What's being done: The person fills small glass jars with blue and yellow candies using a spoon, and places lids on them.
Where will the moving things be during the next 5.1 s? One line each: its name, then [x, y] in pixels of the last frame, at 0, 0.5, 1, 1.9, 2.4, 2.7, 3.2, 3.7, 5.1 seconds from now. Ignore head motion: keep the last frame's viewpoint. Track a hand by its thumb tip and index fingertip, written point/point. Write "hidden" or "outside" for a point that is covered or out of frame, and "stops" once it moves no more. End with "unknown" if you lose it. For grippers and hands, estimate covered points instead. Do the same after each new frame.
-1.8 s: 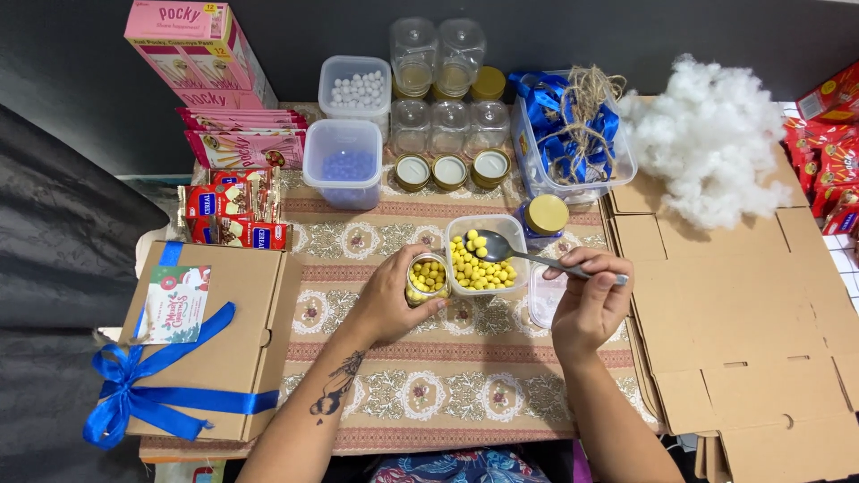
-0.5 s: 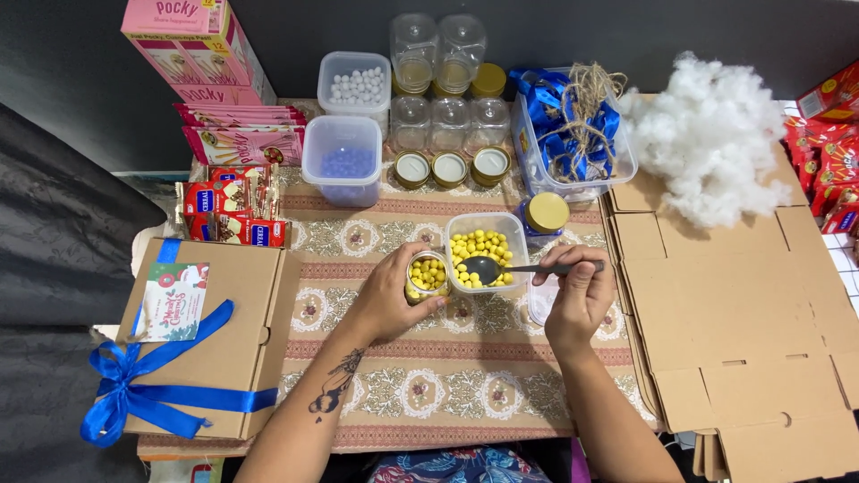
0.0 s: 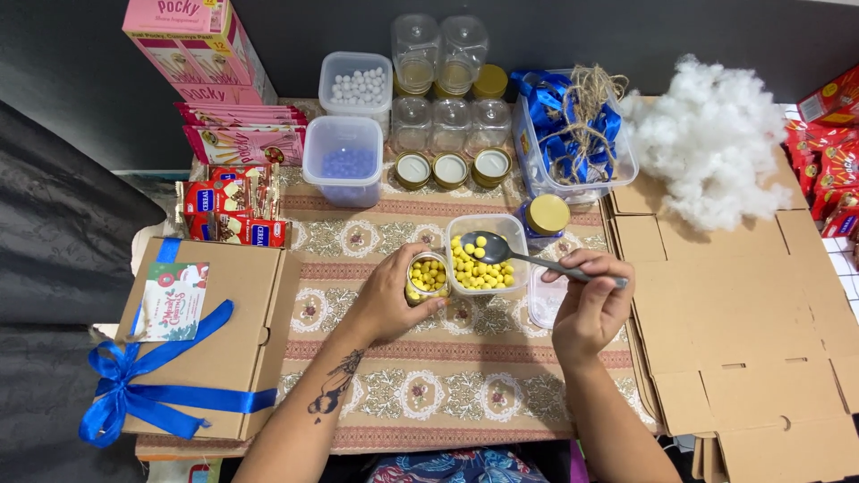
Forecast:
metal spoon: [537, 260] [516, 270] [519, 277] [515, 274] [528, 274] [523, 278] [539, 259] [493, 273] [538, 262]
right hand: [615, 280]/[589, 270] [591, 314]/[558, 300] [585, 272]/[554, 278] [581, 305]/[557, 293] [576, 293]/[549, 284] [589, 277]/[557, 276] [617, 266]/[592, 260] [556, 320]/[534, 305] [618, 276]/[594, 268]

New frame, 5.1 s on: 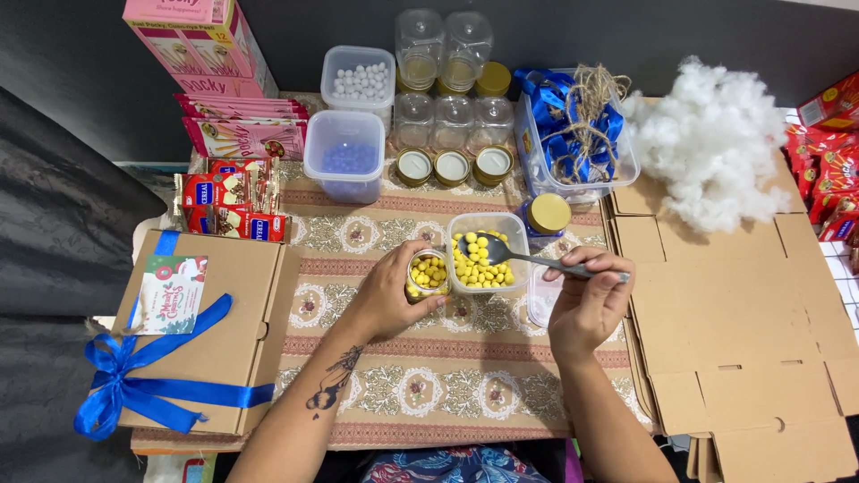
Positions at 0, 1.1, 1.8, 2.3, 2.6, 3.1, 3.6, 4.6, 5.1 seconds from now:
metal spoon: [540, 260] [530, 268] [507, 273] [527, 258] [520, 278] [536, 266] [502, 276] [534, 270] [550, 263]
right hand: [620, 276]/[595, 267] [602, 260]/[573, 258] [570, 302]/[549, 292] [567, 295]/[548, 284] [577, 283]/[548, 280] [613, 257]/[587, 257] [555, 310]/[537, 297] [599, 257]/[574, 260] [626, 273]/[602, 268]

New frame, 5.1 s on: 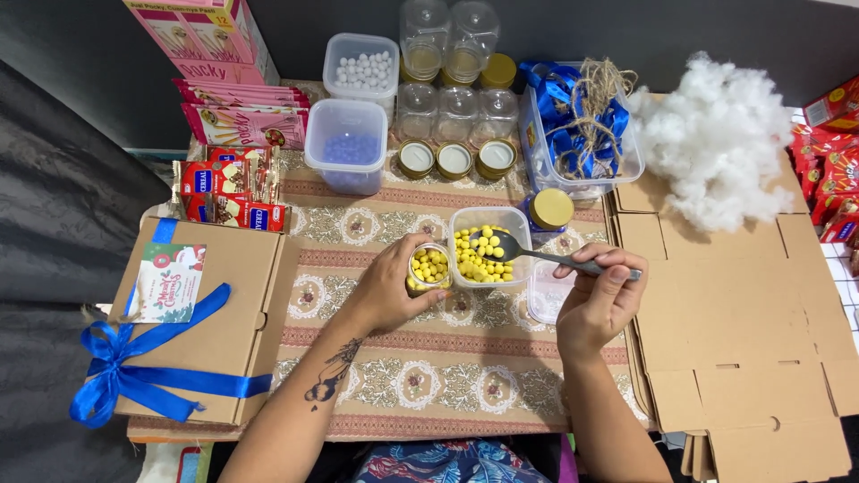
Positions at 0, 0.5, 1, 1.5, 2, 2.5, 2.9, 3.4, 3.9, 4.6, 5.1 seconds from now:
metal spoon: [553, 258] [506, 269] [516, 256] [519, 271] [551, 253] [510, 263] [494, 263] [521, 275] [544, 254] [516, 257] [518, 269]
right hand: [630, 270]/[605, 264] [567, 304]/[548, 291] [570, 312]/[548, 298] [578, 270]/[550, 270] [626, 254]/[603, 251] [573, 297]/[554, 287] [557, 313]/[538, 299] [572, 276]/[545, 273] [621, 255]/[598, 252] [587, 306]/[564, 290] [574, 265]/[547, 267]

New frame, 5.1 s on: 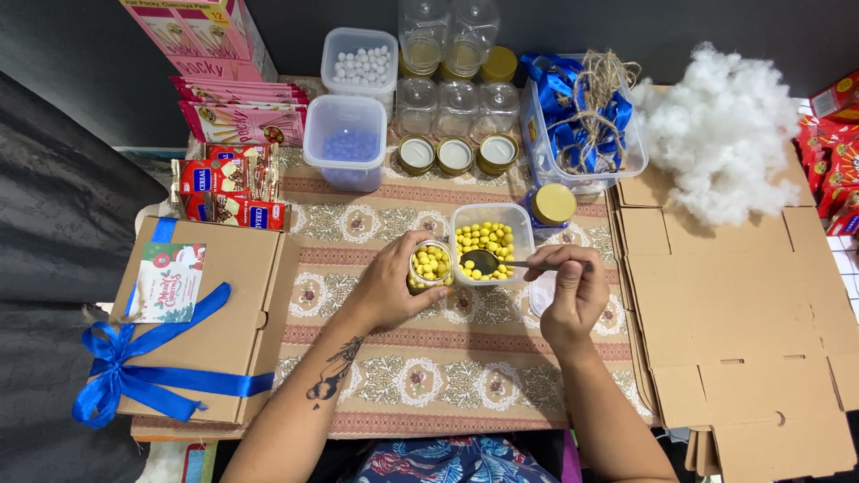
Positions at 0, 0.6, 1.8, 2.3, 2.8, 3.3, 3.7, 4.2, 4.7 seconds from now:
metal spoon: [521, 264] [546, 250] [519, 268] [549, 251] [513, 259] [544, 263] [522, 251] [516, 255] [538, 264]
right hand: [578, 260]/[551, 262] [624, 249]/[601, 246] [568, 265]/[545, 263] [627, 249]/[609, 242] [581, 294]/[564, 281] [590, 286]/[579, 274] [551, 257]/[543, 258] [555, 257]/[537, 256] [605, 245]/[580, 246]

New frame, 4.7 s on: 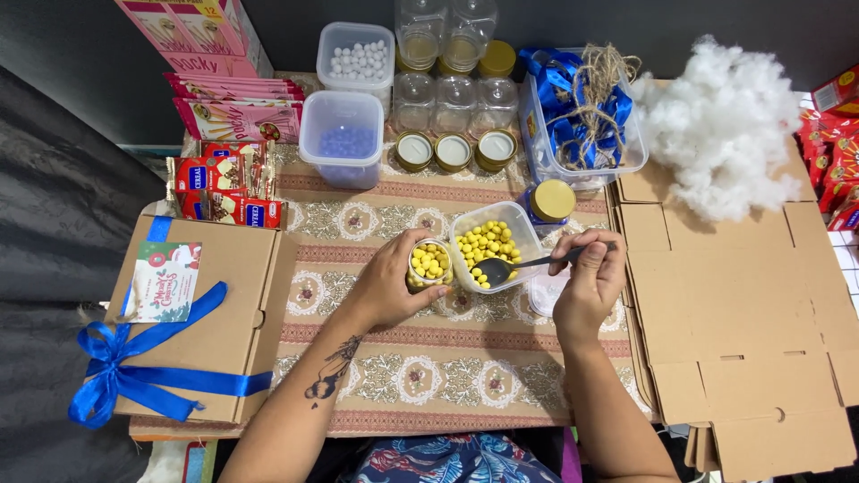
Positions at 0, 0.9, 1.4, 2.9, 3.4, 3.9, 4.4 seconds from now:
metal spoon: [537, 262] [495, 259] [514, 247] [502, 242] [519, 237] [503, 234] [495, 240]
small glass jar of yellow candies: [428, 264] [429, 265] [428, 264] [404, 254] [407, 261] stops
plastic tub of yellow candies: [495, 247] [468, 248] stops
left hand: [443, 295]/[429, 243] [444, 298]/[428, 244] [442, 296]/[429, 243] [428, 287]/[406, 230] [430, 291]/[407, 242] [431, 290]/[413, 244] [430, 289]/[414, 243]
right hand: [604, 242]/[579, 243] [564, 304]/[548, 291] [539, 262]/[525, 244] [536, 211]/[531, 191] [564, 206]/[558, 197] [571, 232]/[565, 222] [558, 270]/[546, 259]

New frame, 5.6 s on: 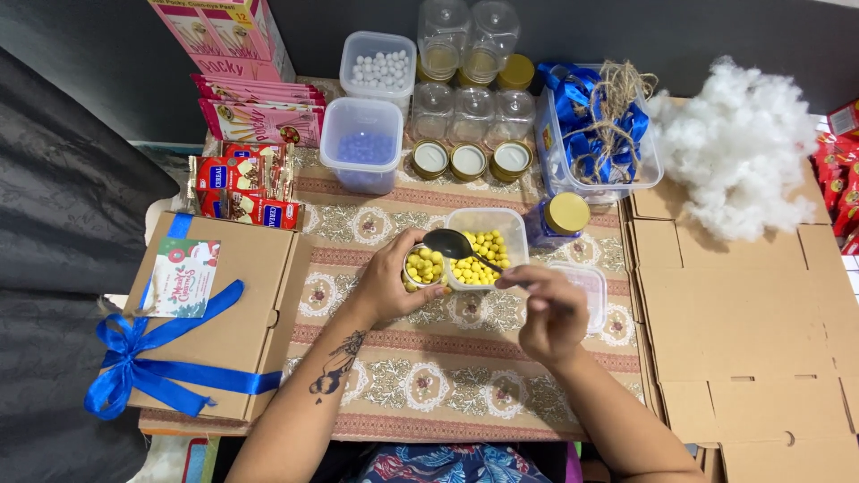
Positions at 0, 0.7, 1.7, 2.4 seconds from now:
metal spoon: [486, 262] [642, 313] [635, 303] [635, 303]
clear plastic tub lid: [572, 297] [572, 297] [577, 310] [481, 256]
left hand: [444, 296]/[430, 248] [440, 279]/[425, 238] [459, 293]/[447, 239] [452, 291]/[454, 241]
right hand: [534, 300]/[530, 289] [640, 327]/[634, 326] [555, 343]/[560, 278] [462, 300]/[459, 226]

